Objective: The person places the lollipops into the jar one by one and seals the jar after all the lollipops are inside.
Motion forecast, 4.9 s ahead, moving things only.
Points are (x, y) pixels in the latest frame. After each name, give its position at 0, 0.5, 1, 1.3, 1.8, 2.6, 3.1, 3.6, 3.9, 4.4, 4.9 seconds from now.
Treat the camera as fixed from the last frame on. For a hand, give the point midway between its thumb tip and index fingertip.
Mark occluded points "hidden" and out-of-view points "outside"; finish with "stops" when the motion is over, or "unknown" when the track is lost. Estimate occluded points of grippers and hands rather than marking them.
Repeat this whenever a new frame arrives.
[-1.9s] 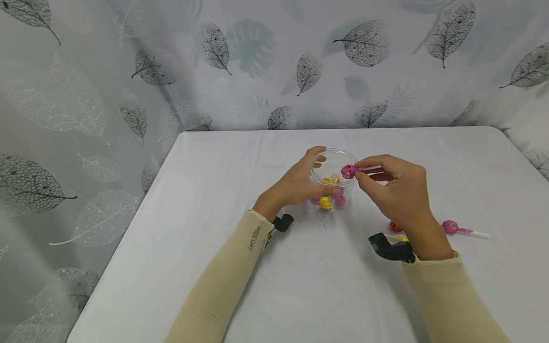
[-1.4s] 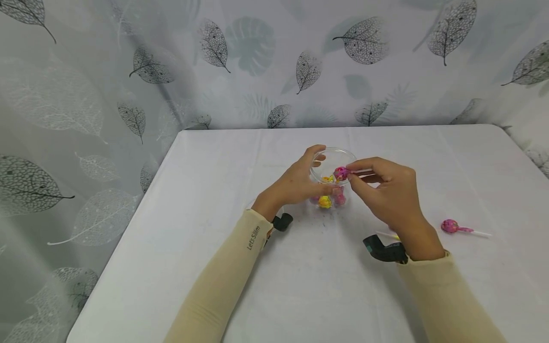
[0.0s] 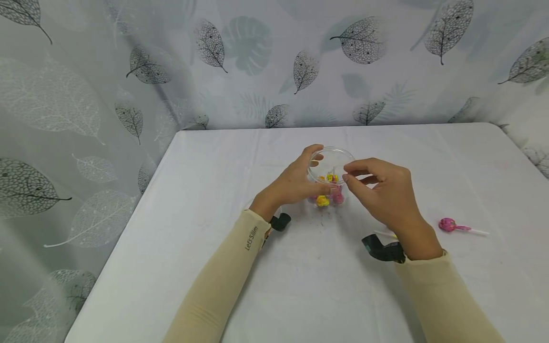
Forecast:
yellow lollipop: (391, 235) (391, 235) (391, 235) (391, 235) (399, 248) (394, 246) (391, 241) (384, 225) (380, 220) (377, 213) (371, 208)
right hand: (348, 173) (354, 170) (379, 186) (392, 212) (404, 238) (403, 244) (399, 219) (397, 205) (394, 198) (392, 192) (388, 185)

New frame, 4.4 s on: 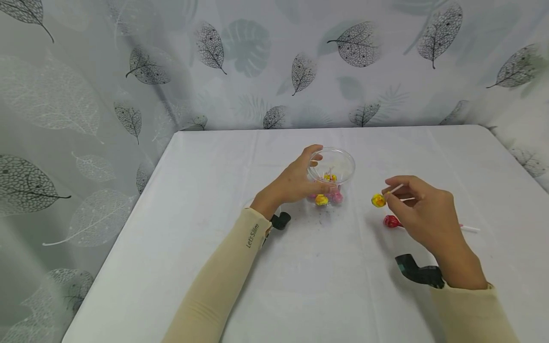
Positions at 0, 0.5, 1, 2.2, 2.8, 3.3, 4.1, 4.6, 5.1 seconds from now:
yellow lollipop: (382, 198) (378, 193) (369, 186) (360, 167) (355, 166) (348, 165) (332, 175) (330, 178) (324, 181)
right hand: (389, 189) (385, 183) (376, 175) (370, 154) (367, 155) (361, 156) (341, 169) (340, 173) (349, 168)

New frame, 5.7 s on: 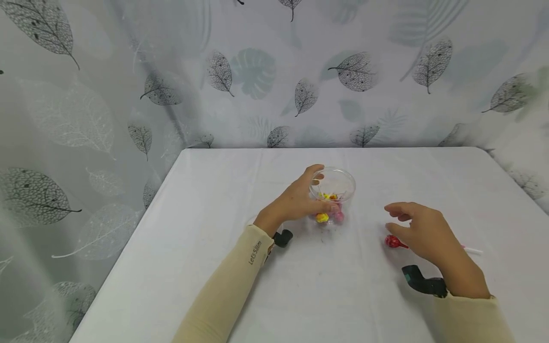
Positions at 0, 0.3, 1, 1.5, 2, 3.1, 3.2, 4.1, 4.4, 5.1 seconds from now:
red lollipop: (395, 242) (395, 242) (394, 241) (391, 233) (393, 225) (391, 204) (390, 203) (377, 192) (373, 190) (364, 183)
right hand: (388, 217) (397, 232) (403, 245) (400, 237) (400, 229) (401, 203) (400, 201) (387, 191) (383, 188) (374, 183)

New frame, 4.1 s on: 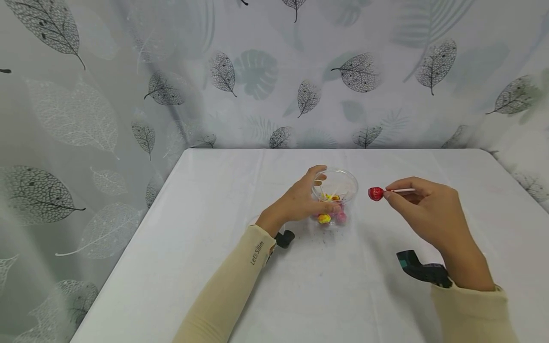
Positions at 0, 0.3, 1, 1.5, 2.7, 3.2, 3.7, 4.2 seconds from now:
red lollipop: (380, 192) (377, 191) (367, 184) (365, 183) (347, 189) (344, 192) (340, 212) (340, 212)
right hand: (391, 192) (386, 189) (377, 184) (375, 183) (354, 190) (351, 193) (356, 190) (386, 190)

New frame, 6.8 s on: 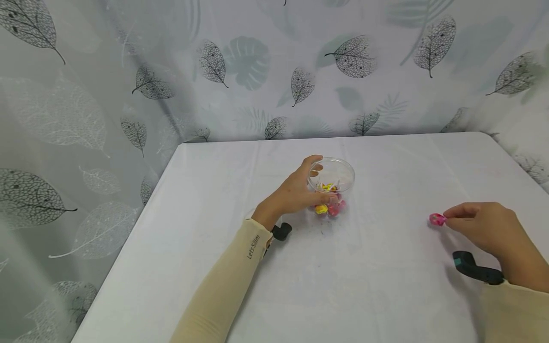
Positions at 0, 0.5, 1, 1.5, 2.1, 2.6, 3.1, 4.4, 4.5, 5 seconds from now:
pink lollipop: (441, 219) (437, 212) (430, 207) (424, 199) (418, 192) (413, 187) (408, 182) (379, 173) (376, 174) (367, 172)
right hand: (452, 221) (445, 212) (435, 207) (430, 199) (425, 191) (420, 186) (414, 181) (387, 173) (384, 173) (374, 171)

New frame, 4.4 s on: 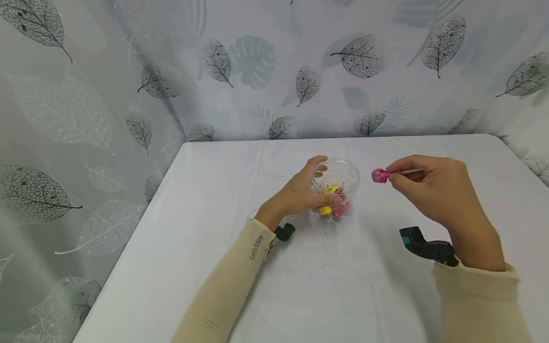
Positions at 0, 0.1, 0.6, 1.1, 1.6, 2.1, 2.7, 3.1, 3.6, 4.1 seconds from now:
pink lollipop: (385, 175) (382, 176) (373, 174) (354, 176) (340, 182) (339, 185) hidden hidden hidden hidden
left hand: (335, 177) (335, 177) (336, 177) (336, 177) (336, 176) (336, 177) (337, 176) (337, 177) (325, 170) (288, 206)
right hand: (394, 175) (390, 175) (380, 172) (363, 174) (349, 180) stops

